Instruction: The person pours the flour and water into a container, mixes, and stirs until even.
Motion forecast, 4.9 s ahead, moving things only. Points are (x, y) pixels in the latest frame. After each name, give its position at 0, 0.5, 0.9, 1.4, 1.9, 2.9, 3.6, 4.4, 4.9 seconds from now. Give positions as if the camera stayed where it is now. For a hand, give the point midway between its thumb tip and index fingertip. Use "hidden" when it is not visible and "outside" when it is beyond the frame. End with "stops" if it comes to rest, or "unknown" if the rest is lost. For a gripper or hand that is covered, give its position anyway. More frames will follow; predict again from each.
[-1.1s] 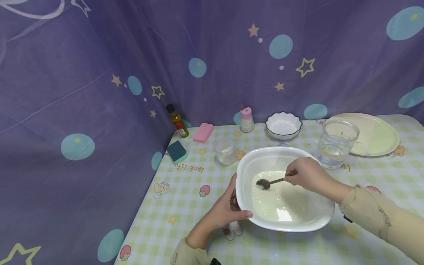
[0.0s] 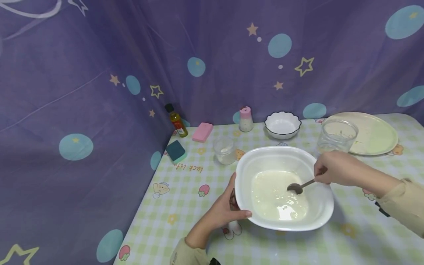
dark brown long-handled spoon: (307, 184) (288, 199) (273, 191) (278, 174) (302, 173) (295, 201) (276, 181) (306, 178) (309, 197)
right hand: (311, 181) (294, 194) (278, 189) (283, 176) (307, 172) (300, 194) (283, 181) (312, 177) (315, 192)

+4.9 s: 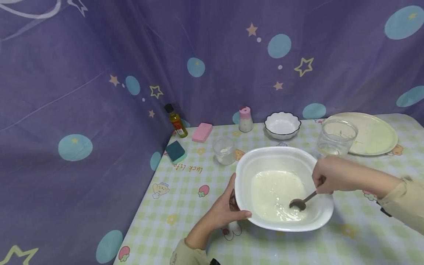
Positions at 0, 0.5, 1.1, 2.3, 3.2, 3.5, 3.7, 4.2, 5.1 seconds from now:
dark brown long-handled spoon: (309, 197) (287, 204) (274, 184) (307, 189) (271, 193) (271, 182) (277, 176) (298, 169) (313, 193)
right hand: (315, 192) (294, 198) (282, 185) (312, 185) (279, 191) (279, 182) (283, 176) (306, 169) (318, 186)

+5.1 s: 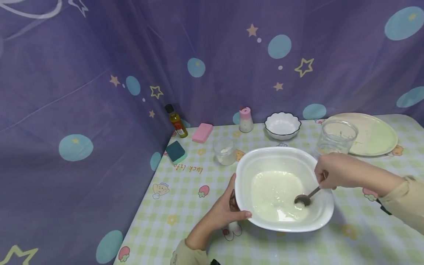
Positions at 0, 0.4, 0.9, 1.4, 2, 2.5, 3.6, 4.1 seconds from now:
dark brown long-handled spoon: (313, 193) (298, 203) (278, 188) (296, 180) (305, 195) (285, 201) (295, 174) (304, 189)
right hand: (318, 186) (304, 196) (287, 187) (302, 180) (313, 192) (292, 197) (299, 175) (309, 186)

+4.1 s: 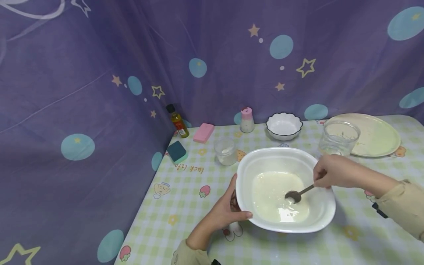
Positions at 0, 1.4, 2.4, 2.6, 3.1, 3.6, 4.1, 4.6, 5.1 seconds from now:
dark brown long-handled spoon: (305, 190) (298, 174) (289, 189) (285, 187) (286, 178) (291, 172) (298, 165) (307, 160) (319, 156)
right hand: (310, 186) (302, 174) (294, 186) (289, 185) (288, 178) (294, 171) (303, 164) (318, 160) (335, 160)

